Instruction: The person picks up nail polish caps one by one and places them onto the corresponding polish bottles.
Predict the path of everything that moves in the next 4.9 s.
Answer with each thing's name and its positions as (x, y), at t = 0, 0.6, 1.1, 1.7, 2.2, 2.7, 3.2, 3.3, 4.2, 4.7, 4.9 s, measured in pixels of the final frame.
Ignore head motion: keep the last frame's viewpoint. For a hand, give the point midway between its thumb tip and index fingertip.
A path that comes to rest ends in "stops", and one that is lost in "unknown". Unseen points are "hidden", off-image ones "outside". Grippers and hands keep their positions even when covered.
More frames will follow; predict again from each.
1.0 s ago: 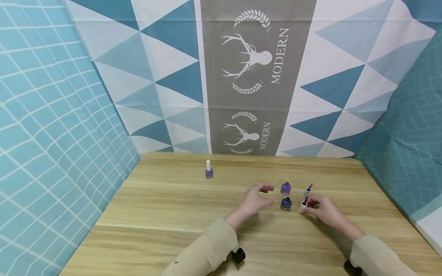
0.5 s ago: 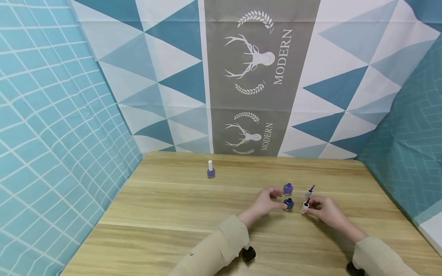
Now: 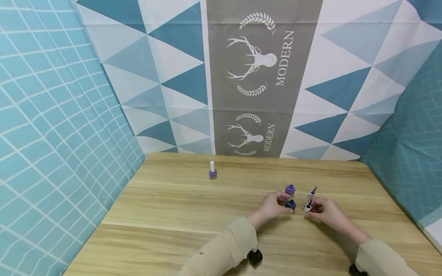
dark blue nail polish bottle: (291, 206) (290, 206) (282, 205) (274, 204) (267, 202) (262, 195) (255, 193) (255, 192) (256, 196) stops
white cap with dark blue brush: (307, 209) (307, 208) (308, 207) (309, 198) (308, 192) (307, 177) (300, 168) (298, 168) (281, 173) (279, 179) (278, 181)
left hand: (290, 207) (289, 208) (281, 207) (272, 205) (265, 203) (259, 196) (253, 194) (252, 193) (254, 196) stops
right hand: (304, 214) (304, 214) (305, 213) (307, 205) (304, 198) (303, 186) (298, 177) (297, 176) (283, 178) (279, 182) (277, 183)

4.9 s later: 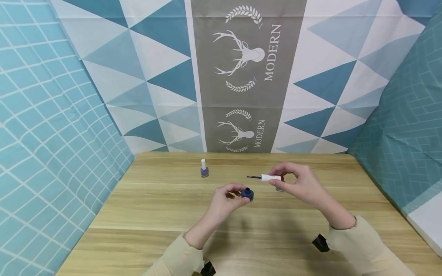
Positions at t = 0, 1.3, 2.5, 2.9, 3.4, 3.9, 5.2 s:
dark blue nail polish bottle: (247, 195) (244, 195) (249, 199) (252, 200) stops
white cap with dark blue brush: (268, 178) (265, 184) (261, 188) (259, 188) (258, 187) stops
right hand: (267, 180) (264, 186) (256, 190) (254, 190) (252, 189) (251, 189) (251, 181)

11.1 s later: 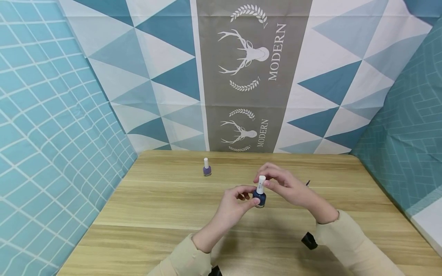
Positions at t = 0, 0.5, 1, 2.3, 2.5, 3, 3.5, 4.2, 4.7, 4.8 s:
right hand: (256, 185) (256, 186) (256, 186) (257, 189) (257, 186) (256, 183) (255, 179) (255, 192) stops

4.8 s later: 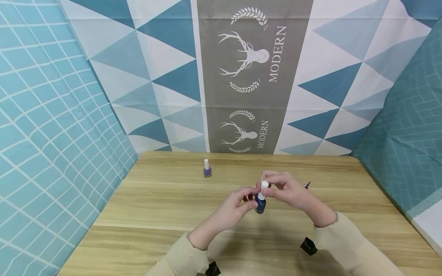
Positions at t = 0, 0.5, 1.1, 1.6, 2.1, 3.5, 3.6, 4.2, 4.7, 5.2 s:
dark blue nail polish bottle: (260, 204) (258, 196) (255, 193) (258, 199) (263, 211) (256, 194) (256, 195) (261, 213) (260, 210) (258, 203)
white cap with dark blue brush: (263, 190) (262, 183) (259, 181) (261, 188) (267, 195) (261, 183) (261, 185) (267, 197) (265, 193) (262, 189)
left hand: (257, 200) (257, 195) (255, 194) (257, 199) (261, 208) (256, 195) (256, 196) (259, 209) (259, 206) (256, 200)
right hand: (256, 195) (254, 185) (251, 182) (254, 188) (261, 199) (252, 182) (252, 182) (258, 200) (257, 197) (255, 192)

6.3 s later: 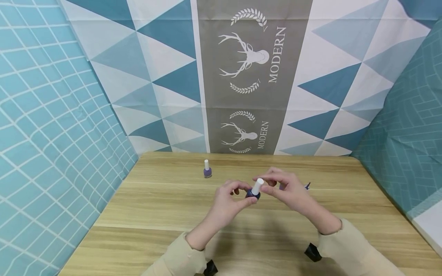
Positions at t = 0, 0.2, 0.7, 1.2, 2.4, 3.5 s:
dark blue nail polish bottle: (253, 195) (248, 193) (230, 184) (215, 181) (196, 178) (197, 179)
white cap with dark blue brush: (258, 186) (251, 183) (232, 174) (216, 172) (195, 171) (195, 172)
left hand: (252, 196) (247, 192) (228, 185) (212, 182) (192, 178) (192, 179)
right hand: (255, 186) (264, 179) (288, 170) (308, 167) (318, 177) (304, 190)

